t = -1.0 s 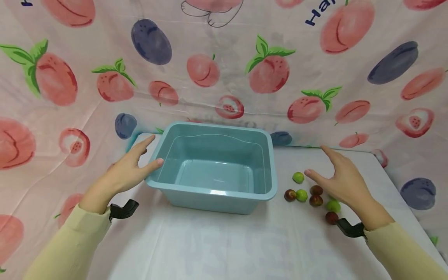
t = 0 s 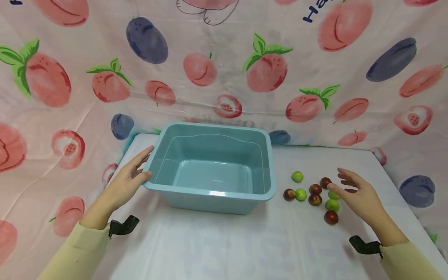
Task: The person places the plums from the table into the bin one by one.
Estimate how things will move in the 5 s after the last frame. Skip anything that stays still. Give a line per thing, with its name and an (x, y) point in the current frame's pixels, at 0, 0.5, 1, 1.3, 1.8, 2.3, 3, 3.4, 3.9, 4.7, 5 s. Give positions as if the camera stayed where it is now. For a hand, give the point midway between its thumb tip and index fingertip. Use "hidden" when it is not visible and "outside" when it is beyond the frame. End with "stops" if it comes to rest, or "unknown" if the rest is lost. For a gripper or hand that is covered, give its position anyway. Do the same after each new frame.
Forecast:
green plum: (334, 194) (334, 194) (334, 194) (334, 194) (334, 194) (334, 195) (342, 190) (335, 166) (307, 139) (231, 133) (220, 148)
right hand: (335, 176) (342, 183) (338, 187) (337, 189) (336, 190) (337, 191) (344, 187) (336, 166) (308, 139) (232, 133) (221, 148)

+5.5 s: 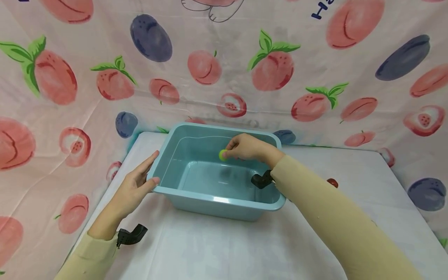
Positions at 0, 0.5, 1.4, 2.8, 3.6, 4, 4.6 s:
green plum: (224, 155) (183, 182) stops
right hand: (225, 155) (227, 150) (306, 146) (336, 181) stops

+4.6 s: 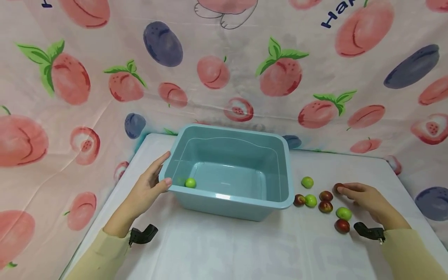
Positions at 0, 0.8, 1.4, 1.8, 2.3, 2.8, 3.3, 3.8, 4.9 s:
dark red plum: (339, 189) (323, 151) (288, 129) (261, 127) (238, 139) (230, 155) (230, 157) (236, 181) (236, 181)
right hand: (340, 188) (324, 150) (288, 127) (262, 125) (238, 140) (230, 155) (229, 158) (242, 146) (343, 188)

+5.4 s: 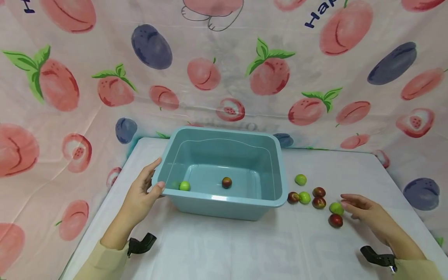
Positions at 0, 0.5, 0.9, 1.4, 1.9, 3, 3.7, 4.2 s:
green plum: (337, 208) (336, 208) (337, 207) (339, 205) (335, 180) (275, 130) (232, 137) (225, 152)
right hand: (341, 199) (338, 204) (338, 205) (340, 201) (337, 179) (276, 131) (233, 138) (224, 152)

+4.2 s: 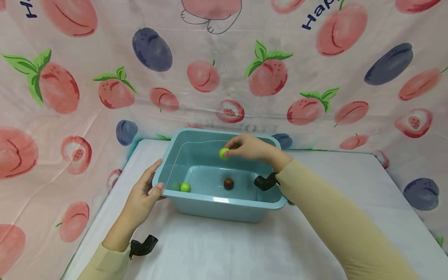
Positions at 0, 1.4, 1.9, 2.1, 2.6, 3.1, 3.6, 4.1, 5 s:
green plum: (225, 153) (194, 182) stops
dark red plum: (336, 221) (336, 221) (336, 221) (336, 221) (336, 221) (336, 221) (335, 220) (336, 220) (329, 188)
right hand: (224, 153) (234, 146) (279, 140) (294, 147) (319, 179) (331, 207) (332, 218) (332, 218) (326, 185)

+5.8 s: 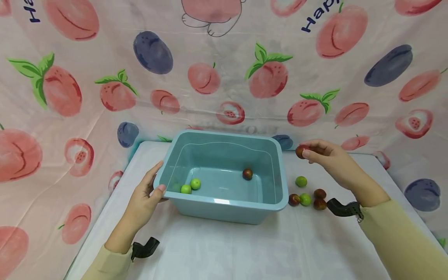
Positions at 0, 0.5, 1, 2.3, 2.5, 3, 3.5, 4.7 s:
dark red plum: (302, 152) (280, 138) (252, 139) (226, 163) (226, 163) (211, 184) stops
right hand: (302, 151) (279, 137) (251, 139) (227, 164) (226, 163) (239, 147) (278, 143) (323, 192)

